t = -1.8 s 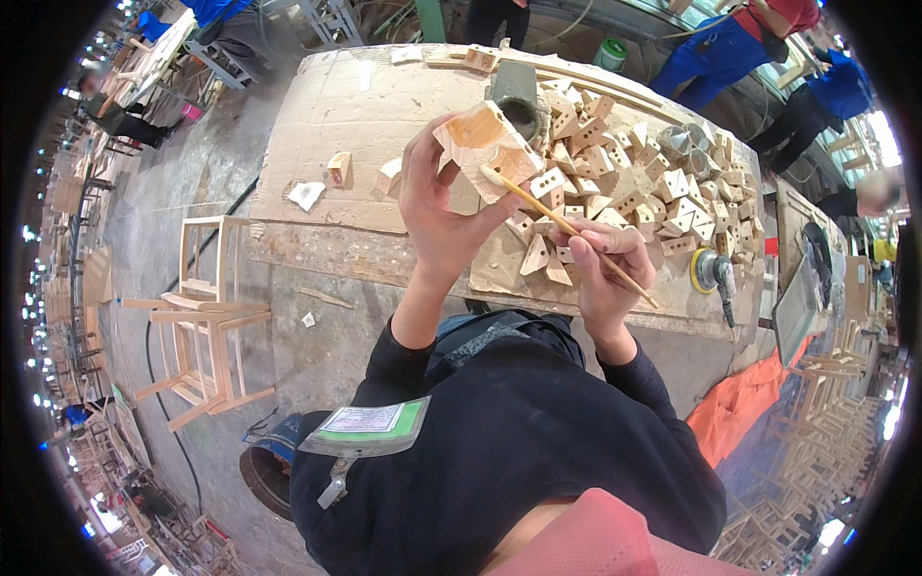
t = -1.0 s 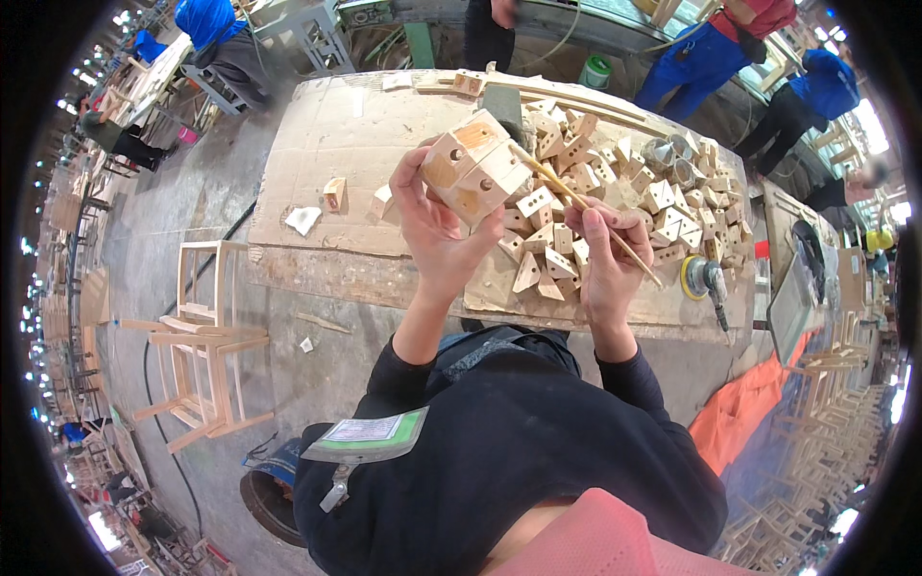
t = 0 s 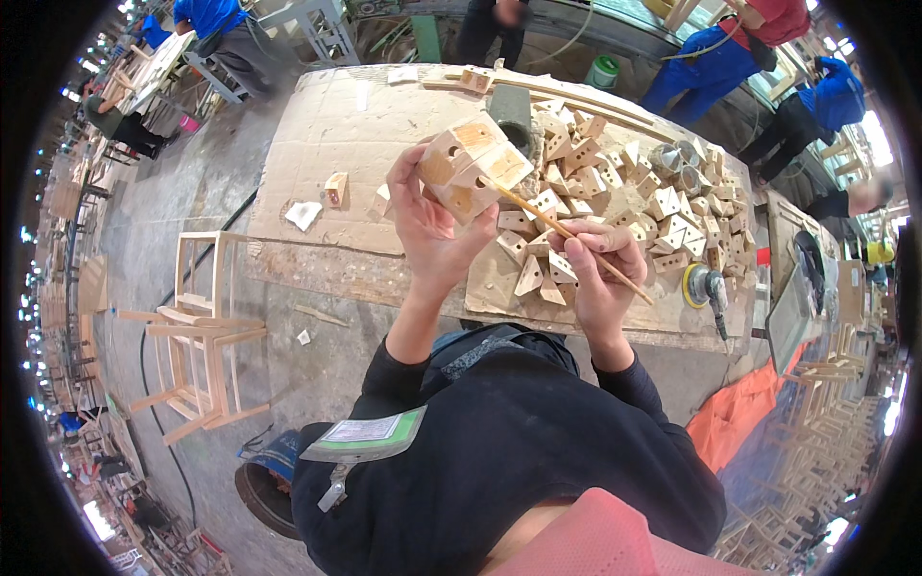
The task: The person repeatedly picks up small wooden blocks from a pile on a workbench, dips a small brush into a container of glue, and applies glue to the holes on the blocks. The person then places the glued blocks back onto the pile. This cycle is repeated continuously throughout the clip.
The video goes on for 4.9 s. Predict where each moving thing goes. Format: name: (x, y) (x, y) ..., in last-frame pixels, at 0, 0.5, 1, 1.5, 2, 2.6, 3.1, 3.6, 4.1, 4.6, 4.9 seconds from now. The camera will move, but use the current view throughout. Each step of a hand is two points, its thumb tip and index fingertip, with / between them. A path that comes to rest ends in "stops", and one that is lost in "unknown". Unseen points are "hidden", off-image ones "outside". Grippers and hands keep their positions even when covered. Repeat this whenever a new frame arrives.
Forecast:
thin wooden glue brush: (572, 242) (558, 237) (565, 236) (616, 256) (759, 317) (766, 309) (753, 313) (748, 301) (752, 293) (760, 309) (747, 291)
pair of drilled wooden corner blocks: (474, 166) (464, 178) (465, 180) (525, 157) (640, 120) (606, 103) (623, 112) stops
triangular drilled wooden block: hidden hidden hidden hidden hidden hidden hidden (618, 242) (640, 257) (713, 263) (701, 263)
left hand: (495, 208)/(423, 144) (498, 203)/(433, 150) (499, 208)/(433, 151) (556, 193)/(504, 126) (658, 133)/(618, 104) (624, 117)/(591, 98) (621, 218)/(615, 199) (620, 238)/(612, 233) (642, 251)/(633, 245) (707, 272)/(704, 252) (696, 278)/(698, 245)
right hand: (572, 245)/(585, 241) (555, 243)/(569, 238) (561, 246)/(573, 246) (614, 262)/(608, 277) (755, 311)/(757, 312) (773, 307)/(763, 300) (755, 292)/(752, 285) (739, 293)/(748, 285) (744, 273)/(752, 276) (754, 290)/(754, 266) (725, 287)/(736, 262)

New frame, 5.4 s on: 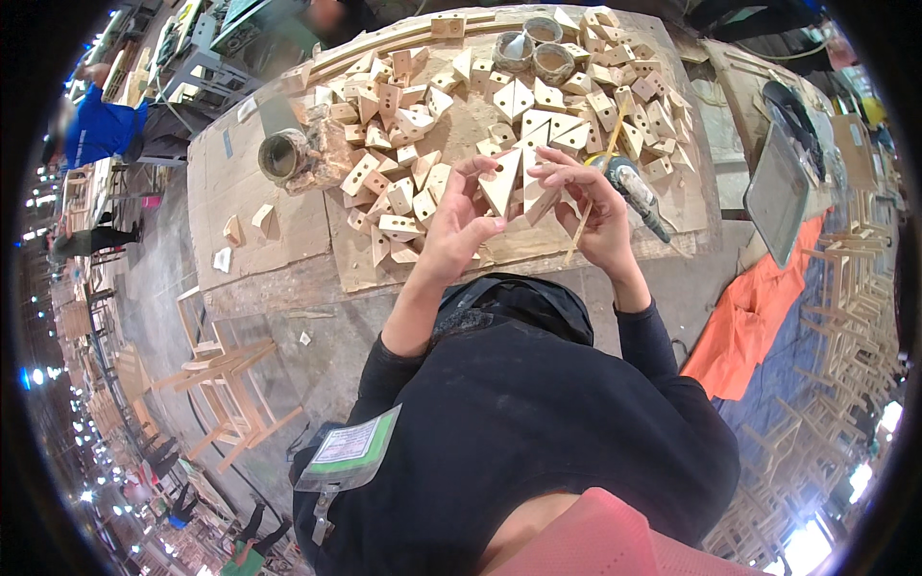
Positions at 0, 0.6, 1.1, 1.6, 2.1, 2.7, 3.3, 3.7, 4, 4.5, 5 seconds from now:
thin wooden glue brush: (595, 187) (582, 184) (602, 201) (619, 217) hidden hidden hidden (634, 218) (649, 232) (629, 231) (602, 229)
triangular drilled wooden block: (500, 181) (516, 170) (541, 175) hidden hidden hidden (563, 234) (564, 238) (564, 235) (555, 219) (537, 213)
triangular drilled wooden block: (539, 181) (550, 172) (571, 169) hidden hidden hidden (573, 236) (573, 237) (573, 238) (573, 223) (561, 214)
air sander with yellow pad: (622, 180) (622, 180) (622, 180) (622, 180) (622, 180) (622, 180) (613, 237) (599, 232) (614, 243) (624, 200) (617, 200)
left hand: (499, 215)/(493, 168) (552, 220)/(498, 131) (567, 227)/(522, 128) (565, 232)/(617, 202) (564, 249)/(572, 212) (566, 246)/(577, 207) (562, 257)/(567, 213) (565, 255)/(569, 214) (562, 254)/(563, 216) (576, 244)/(557, 198) (565, 238)/(541, 189)
right hand: (554, 213)/(550, 181) (545, 183)/(565, 125) (554, 182)/(561, 121) (593, 233)/(589, 143) (626, 195)/(647, 167) (607, 176)/(626, 140) (616, 238)/(629, 207) (600, 232)/(615, 201) (614, 245)/(630, 215) (619, 206)/(647, 179) (611, 213)/(638, 183)

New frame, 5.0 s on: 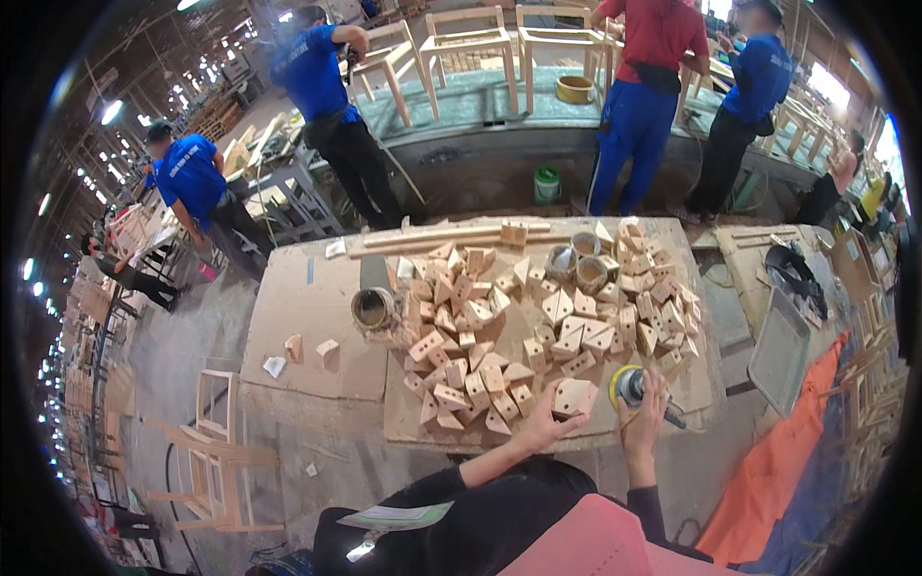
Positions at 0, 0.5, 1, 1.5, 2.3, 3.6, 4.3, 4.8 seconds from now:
thin wooden glue brush: (617, 411) (589, 409) (586, 400) (612, 389) (503, 401) (411, 303) (421, 306) (381, 329)
triangular drilled wooden block: (566, 397) (556, 384) (544, 373) (572, 369) (441, 393) (325, 370) (332, 366) (335, 359)
triangular drilled wooden block: (585, 399) (574, 381) (565, 382) (591, 371) (458, 378) (328, 358) (341, 352) (354, 351)
left hand: (586, 417)/(571, 379) (555, 391)/(551, 369) (546, 390)/(544, 356) (578, 390)/(570, 361) (437, 405)/(448, 377) (326, 381)/(328, 356) (325, 369)/(336, 351) (314, 360)/(351, 341)
right hand: (626, 399)/(648, 371) (573, 403)/(577, 380) (567, 399)/(570, 375) (591, 388)/(596, 364) (469, 387)/(467, 368) (394, 309)/(403, 309) (420, 302)/(422, 304) (382, 321)/(387, 325)

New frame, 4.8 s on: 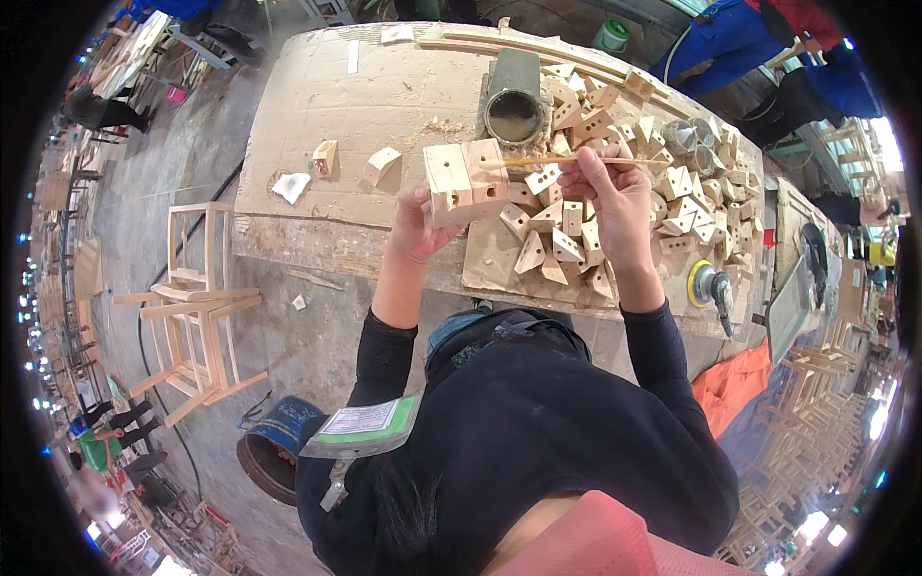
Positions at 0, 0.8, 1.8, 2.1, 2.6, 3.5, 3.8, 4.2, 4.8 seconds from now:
thin wooden glue brush: (573, 161) (589, 196) (616, 235) (614, 242) (596, 267) (606, 242) (606, 233) (606, 242) (596, 234)
triangular drilled wooden block: (448, 184) (445, 217) (469, 248) (499, 247) (493, 258) (462, 239) (456, 236) (455, 230) (462, 187)
triangular drilled wooden block: (486, 177) (488, 207) (509, 228) (478, 219) (462, 230) (502, 207) (496, 203) (495, 198) (506, 160)
left hand: (420, 187)/(469, 159) (402, 204)/(473, 165) (437, 223)/(488, 180) (522, 242)/(455, 168) (527, 237)/(429, 177) (508, 227)/(414, 177) (504, 225)/(412, 179) (503, 224)/(411, 177) (501, 198)/(418, 146)
right hand: (587, 154)/(579, 158) (607, 189)/(607, 194) (635, 231)/(637, 234) (639, 248)/(639, 250) (595, 278)/(614, 277) (619, 250)/(630, 253) (613, 246)/(626, 246) (604, 256)/(622, 256) (595, 245)/(605, 257)

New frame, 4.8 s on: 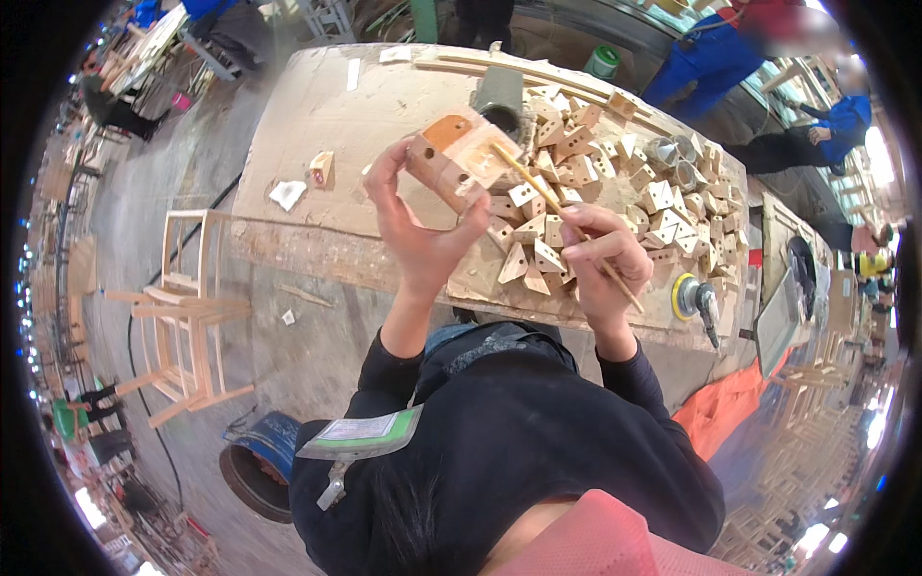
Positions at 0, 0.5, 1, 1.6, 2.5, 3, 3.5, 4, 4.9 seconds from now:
thin wooden glue brush: (568, 225) (730, 285) (744, 319) (760, 325) (739, 311) (725, 303) (722, 309) (722, 305) (713, 297)
triangular drilled wooden block: (439, 170) (592, 52) (573, 84) stops
triangular drilled wooden block: (477, 144) (600, 51) (582, 87) (589, 93) stops
triangular drilled wooden block: hidden hidden hidden (579, 110) (645, 255) (695, 266) (693, 282) (695, 273) (642, 304)
triangular drilled wooden block: hidden hidden hidden hidden (741, 287) (714, 286) (702, 278) (707, 280) (659, 296)
left hand: (479, 195)/(405, 145) (616, 67)/(578, 42) (592, 99)/(558, 77) (578, 124)/(567, 109) (644, 265)/(642, 239) (698, 281)/(694, 268) (691, 272)/(691, 263) (701, 286)/(688, 259) (648, 299)/(640, 273)
right hand: (567, 236)/(576, 245) (722, 291)/(724, 293) (740, 322)/(741, 322) (763, 319)/(758, 310) (744, 299)/(741, 292) (708, 297)/(719, 283) (720, 289)/(704, 269) (714, 299)/(710, 275) (718, 279)/(694, 257)

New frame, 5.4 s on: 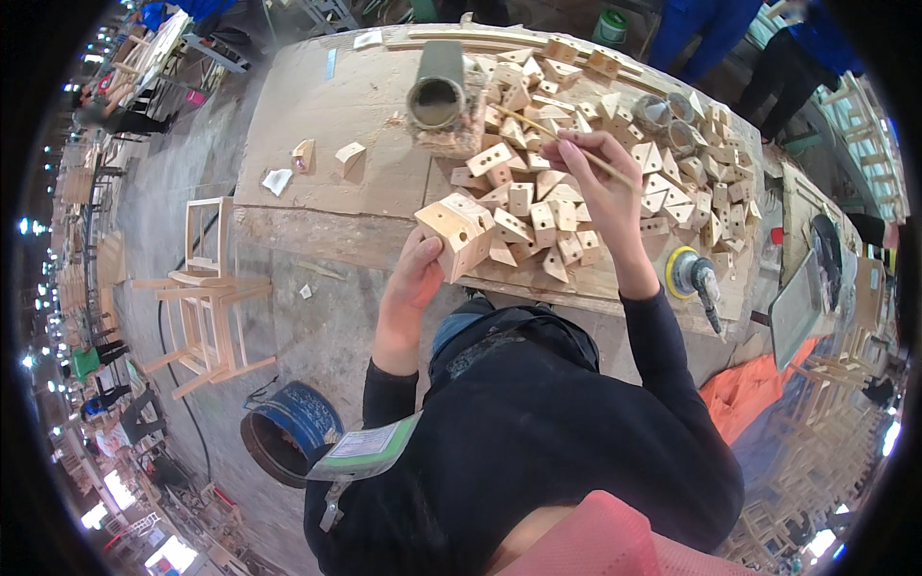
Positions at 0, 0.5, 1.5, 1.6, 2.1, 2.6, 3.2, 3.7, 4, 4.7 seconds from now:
thin wooden glue brush: (565, 144) (492, 106) (498, 118) (498, 115) (463, 145) (460, 162) (470, 184) (461, 178) (465, 200) (447, 210)
triangular drilled wooden block: (448, 239) (382, 209) (369, 183) (373, 177) (372, 181) (375, 193) (368, 205) (375, 208) (372, 208) (356, 195)
triangular drilled wooden block: (471, 222) (399, 196) (392, 170) (397, 165) (407, 172) (413, 184) (406, 194) (417, 198) (414, 198) (327, 170)
left hand: (434, 241)/(458, 205) (368, 218)/(394, 194) (348, 181)/(374, 161) (351, 174)/(379, 156) (339, 185)/(397, 154) (335, 204)/(403, 165) (325, 205)/(399, 162) (322, 195)/(404, 169) (316, 195)/(404, 167) (386, 209)/(311, 158)
right hand: (568, 147)/(560, 137) (469, 107)/(478, 109) (506, 117)/(506, 116) (509, 114)/(506, 115) (476, 136)/(481, 143) (480, 158)/(495, 160) (493, 176)/(507, 179) (484, 178)/(493, 172) (484, 195)/(495, 189) (466, 217)/(480, 216)

